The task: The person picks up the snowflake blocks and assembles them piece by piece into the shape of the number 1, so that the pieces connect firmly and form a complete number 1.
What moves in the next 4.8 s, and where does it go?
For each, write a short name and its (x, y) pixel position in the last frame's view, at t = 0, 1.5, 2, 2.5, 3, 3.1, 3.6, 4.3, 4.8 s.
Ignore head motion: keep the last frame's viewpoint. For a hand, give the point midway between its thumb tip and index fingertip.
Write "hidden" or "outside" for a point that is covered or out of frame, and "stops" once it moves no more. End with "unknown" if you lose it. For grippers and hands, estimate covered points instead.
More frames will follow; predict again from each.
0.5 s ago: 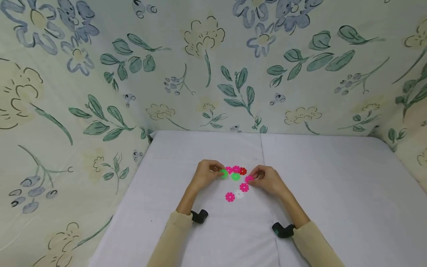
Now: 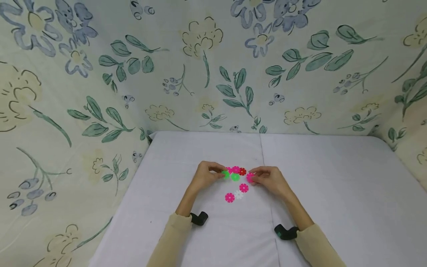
green snowflake block: (225, 174) (234, 171) (232, 170) (231, 168) (229, 170) (227, 170) (225, 171) hidden hidden
pink snowflake block: (251, 177) (240, 171) (239, 170) (238, 169) (237, 171) (235, 170) (233, 170) stops
left hand: (229, 173) (237, 171) (235, 169) (236, 168) (240, 171) (238, 171) (235, 171) stops
right hand: (255, 177) (247, 170) (245, 170) (244, 170) (244, 171) (246, 170) (251, 177) (249, 184) (248, 187)

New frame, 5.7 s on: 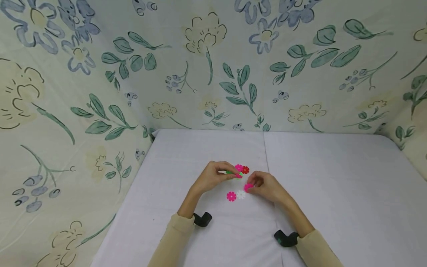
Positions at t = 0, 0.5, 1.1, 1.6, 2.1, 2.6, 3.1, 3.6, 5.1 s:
green snowflake block: (230, 173) (228, 173) (227, 171) hidden hidden hidden hidden (229, 168) (221, 170)
pink snowflake block: (238, 176) (237, 175) (237, 172) (236, 172) hidden hidden hidden (236, 170) (229, 169)
pink snowflake block: (248, 187) (248, 173) (246, 171) (245, 170) (245, 170) (245, 171) (244, 170) (244, 170) (237, 169)
right hand: (251, 187) (252, 173) (251, 172) (251, 172) (251, 171) (250, 172) (250, 170) (251, 171) (248, 175)

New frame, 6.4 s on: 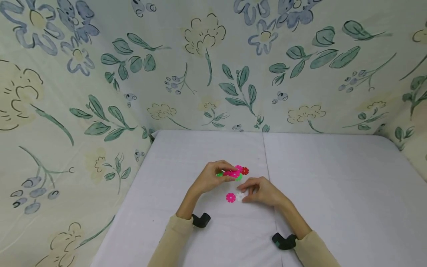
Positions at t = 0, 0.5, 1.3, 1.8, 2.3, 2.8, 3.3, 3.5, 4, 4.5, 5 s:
white snowflake block: (240, 196) (240, 197) (241, 192) (247, 176) (246, 173) (246, 171) (245, 172) stops
right hand: (244, 196) (243, 198) (244, 192) (251, 176) (251, 173) (251, 172) stops

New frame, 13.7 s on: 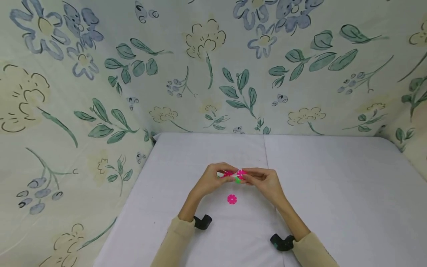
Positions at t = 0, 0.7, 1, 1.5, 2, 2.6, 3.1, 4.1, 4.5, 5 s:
pink snowflake block: (228, 174) (226, 175) (225, 175) (219, 173) (217, 173) (216, 173) (217, 173) (218, 174) stops
white snowflake block: (234, 175) (233, 175) (232, 175) (225, 173) (224, 173) (224, 173) (224, 173) stops
pink snowflake block: (241, 174) (240, 175) (240, 175) (234, 174) (232, 174) (231, 173) (231, 174) stops
right hand: (248, 174) (247, 173) (247, 173) (253, 171) (256, 172) (251, 172) (251, 173) (254, 173) (251, 175) (248, 174)

